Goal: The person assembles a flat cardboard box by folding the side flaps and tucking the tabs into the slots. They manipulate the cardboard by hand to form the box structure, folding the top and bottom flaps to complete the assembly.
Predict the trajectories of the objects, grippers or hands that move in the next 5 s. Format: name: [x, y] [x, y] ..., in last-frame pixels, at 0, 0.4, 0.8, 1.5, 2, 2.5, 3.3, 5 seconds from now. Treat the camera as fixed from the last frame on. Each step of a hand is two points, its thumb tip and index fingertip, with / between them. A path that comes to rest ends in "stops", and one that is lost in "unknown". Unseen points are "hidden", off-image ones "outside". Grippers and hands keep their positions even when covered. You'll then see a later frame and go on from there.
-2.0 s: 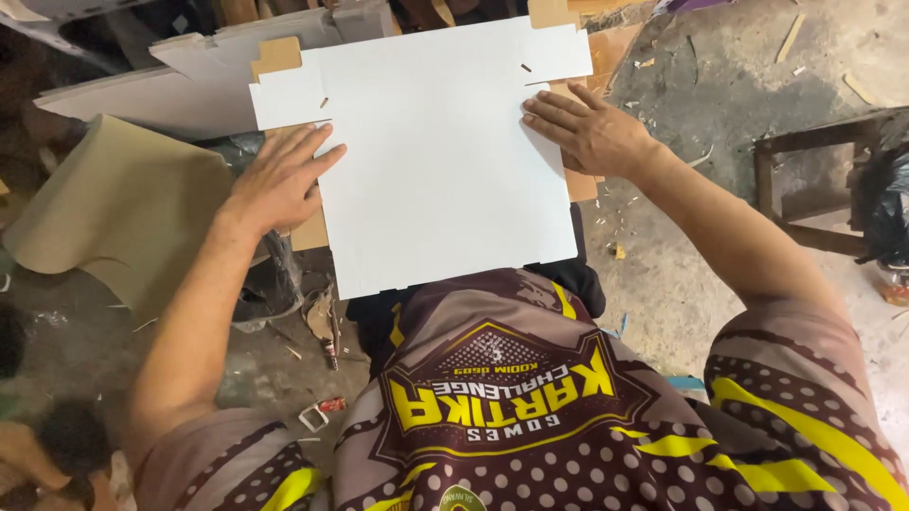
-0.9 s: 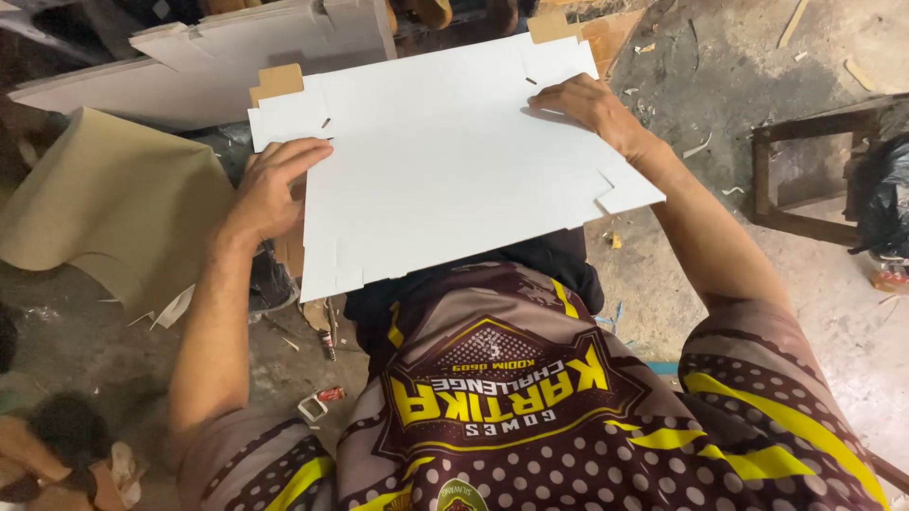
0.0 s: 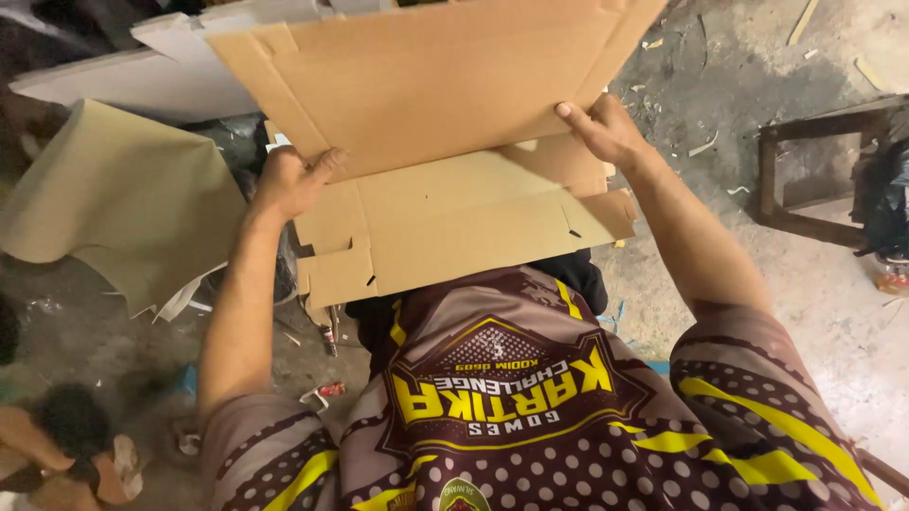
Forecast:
white and brown cardboard box blank: [447, 153] [438, 153] [441, 149] [454, 148] [444, 144] [447, 132] [448, 114] [428, 122]
left hand: [342, 154]/[339, 158] [352, 118]/[278, 77] [395, 142]/[353, 94] [390, 137]/[357, 94] [392, 137]/[358, 93] [388, 120]/[353, 76] [471, 122]/[461, 69] [532, 140]/[530, 84]
right hand: [557, 108]/[600, 131] [535, 86]/[574, 41] [525, 82]/[553, 51] [407, 183]/[411, 119] [486, 138]/[515, 77] [492, 135]/[517, 82] [576, 73]/[584, 45] [551, 45]/[548, 27]

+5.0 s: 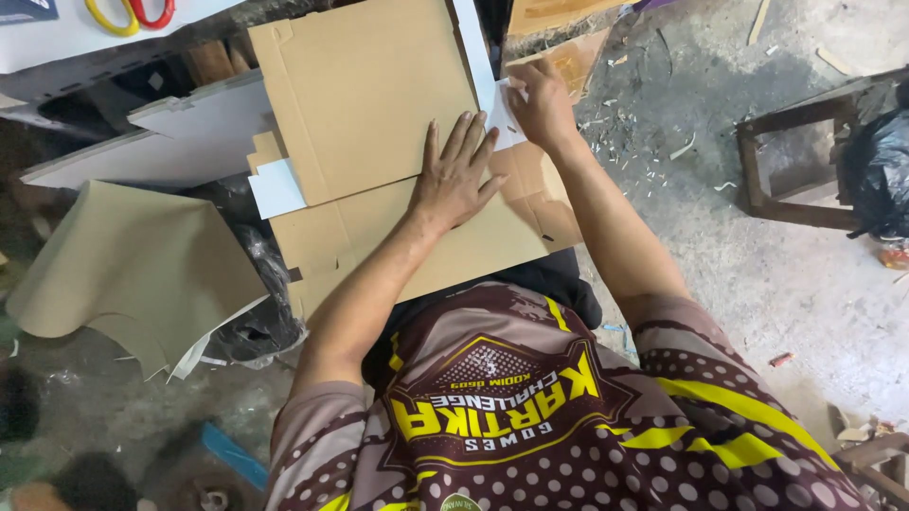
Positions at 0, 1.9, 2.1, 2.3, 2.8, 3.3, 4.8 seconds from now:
white and brown cardboard box blank: [409, 170] [427, 172] [433, 174] [437, 180] [439, 177] [442, 178] [448, 176]
right hand: [514, 88]/[509, 73] [506, 158]/[523, 152] [512, 157]/[522, 152] [552, 100]/[532, 52] [563, 21]/[579, 33] [559, 24]/[561, 12] [563, 59]/[583, 25]

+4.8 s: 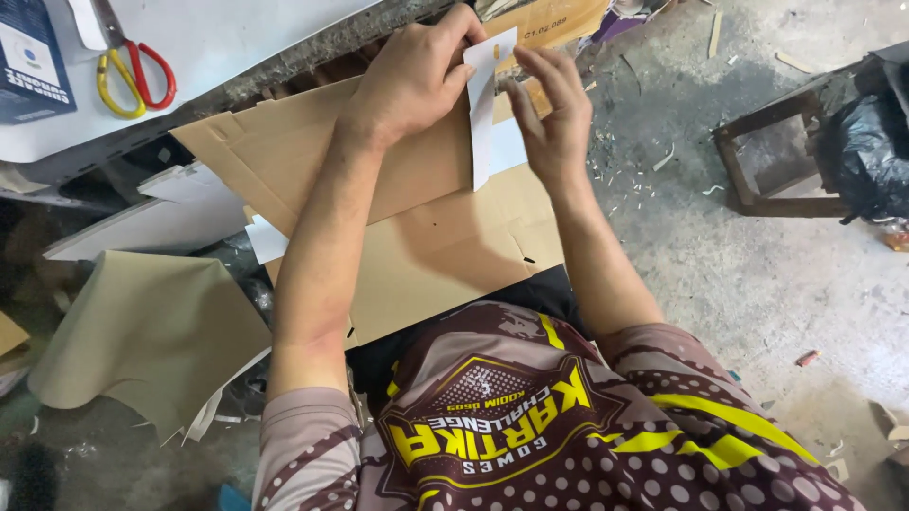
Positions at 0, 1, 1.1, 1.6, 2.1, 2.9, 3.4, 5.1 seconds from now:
white and brown cardboard box blank: [416, 196] [411, 202] [412, 202] [413, 205] [416, 207] [416, 206] [418, 205] [380, 214]
left hand: [463, 65]/[472, 50] [480, 69]/[469, 67] [479, 72]/[467, 71] [478, 73]/[472, 71] [469, 88]/[480, 27] [467, 85]/[476, 66] [460, 42]/[453, 43] [276, 207]/[272, 205]
right hand: [506, 81]/[518, 50] [492, 69]/[484, 67] [494, 71]/[486, 63] [496, 62]/[495, 53] [520, 78]/[512, 21] [514, 63]/[489, 29] [512, 88]/[500, 43] [311, 123]/[321, 68]

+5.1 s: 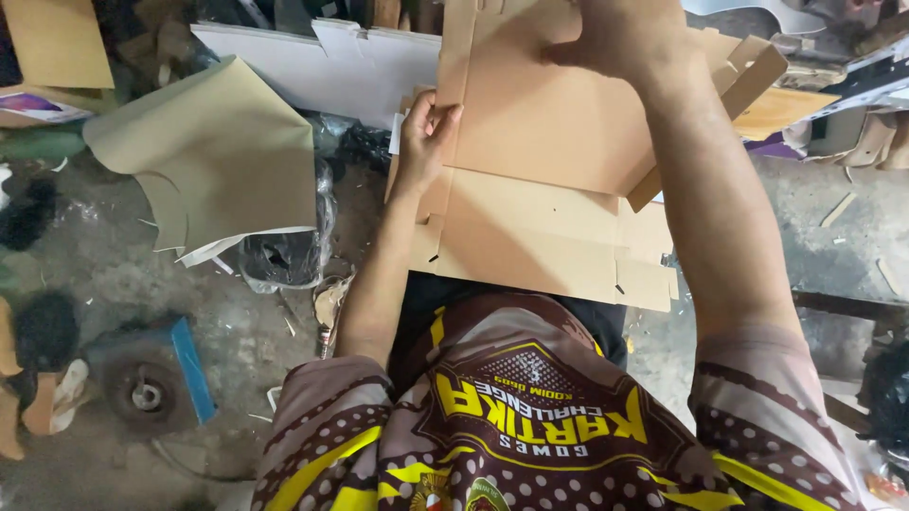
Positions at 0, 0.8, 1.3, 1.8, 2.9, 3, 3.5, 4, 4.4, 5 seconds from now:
white and brown cardboard box blank: [537, 173] [545, 181] [554, 186] [550, 183] [551, 182] [547, 183] [549, 185] [551, 183] [555, 185] [559, 185]
left hand: [459, 110]/[453, 107] [435, 117]/[448, 135] [484, 131]/[492, 112] [487, 129]/[481, 129] [490, 96]/[470, 102] [499, 66]/[486, 77] [481, 148]/[462, 148] [476, 167]/[459, 158] [473, 43]/[486, 5] [485, 39]/[488, 28]
right hand: [543, 59]/[587, 20] [545, 70]/[585, 28] [550, 70]/[584, 34] [495, 49]/[515, 33] [506, 44]/[536, 34] [508, 42]/[540, 39] [497, 54]/[530, 55] [503, 56]/[523, 42] [505, 58]/[525, 42] [505, 60]/[532, 46]

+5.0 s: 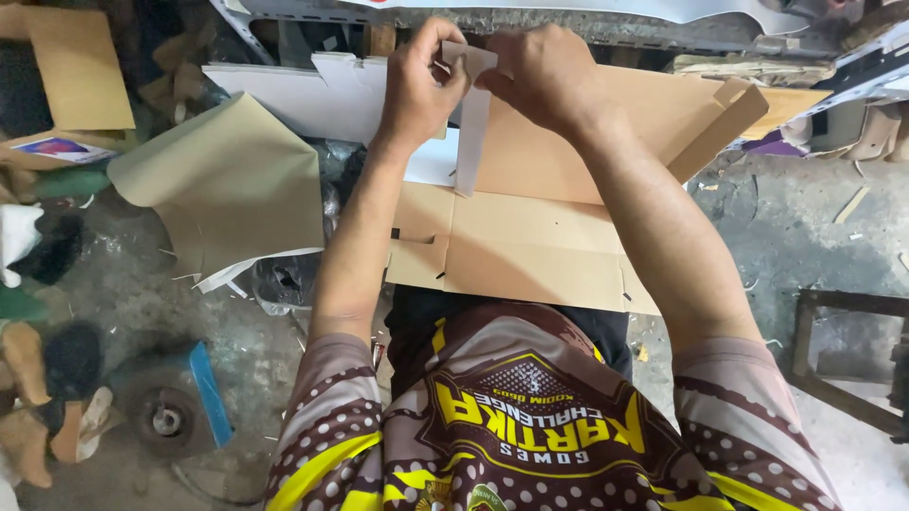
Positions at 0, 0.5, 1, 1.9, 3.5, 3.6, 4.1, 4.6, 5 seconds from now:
left hand: [460, 63]/[461, 53] [431, 59]/[418, 31] [466, 78]/[459, 52] [470, 74]/[471, 61] [472, 103]/[447, 125] [474, 104]/[448, 125] [461, 87]/[468, 85] [455, 91]/[465, 90] [456, 94]/[464, 91]
right hand: [484, 80]/[508, 66] [483, 75]/[505, 57] [476, 75]/[505, 61] [475, 58]/[482, 52] [683, 133]/[707, 123] [680, 146]/[679, 150] unknown

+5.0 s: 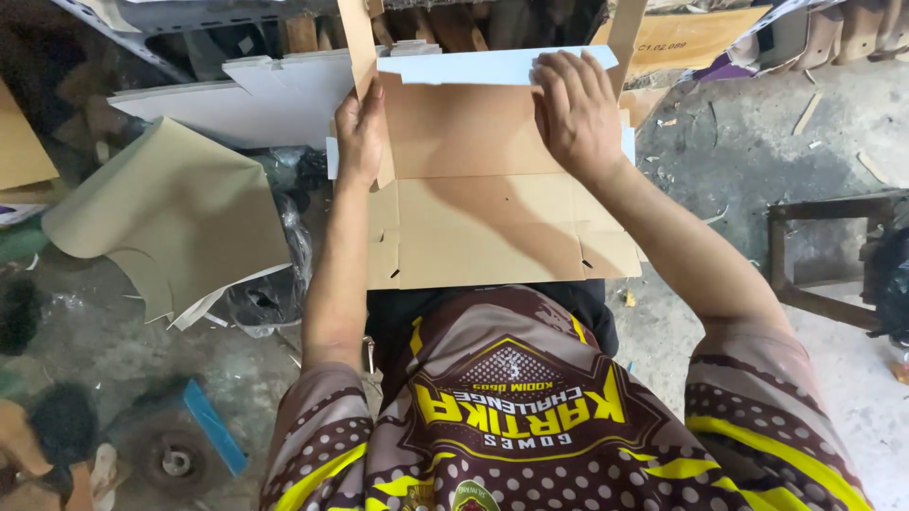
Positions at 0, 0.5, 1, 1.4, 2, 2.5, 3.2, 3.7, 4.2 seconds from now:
left hand: [376, 87]/[386, 81] [382, 97]/[392, 76] [355, 83]/[355, 58] [476, 110]/[446, 90] [470, 106]/[440, 91] [471, 108]/[439, 91] [595, 84]/[570, 91] [526, 94]/[502, 95] [432, 106]/[404, 105]
right hand: [536, 94]/[539, 74] [535, 100]/[540, 33] [522, 108]/[535, 65] [519, 104]/[528, 63] [506, 87]/[529, 77] [676, 52]/[708, 47] [607, 84]/[603, 79] [597, 83]/[592, 86] [602, 84]/[598, 93]

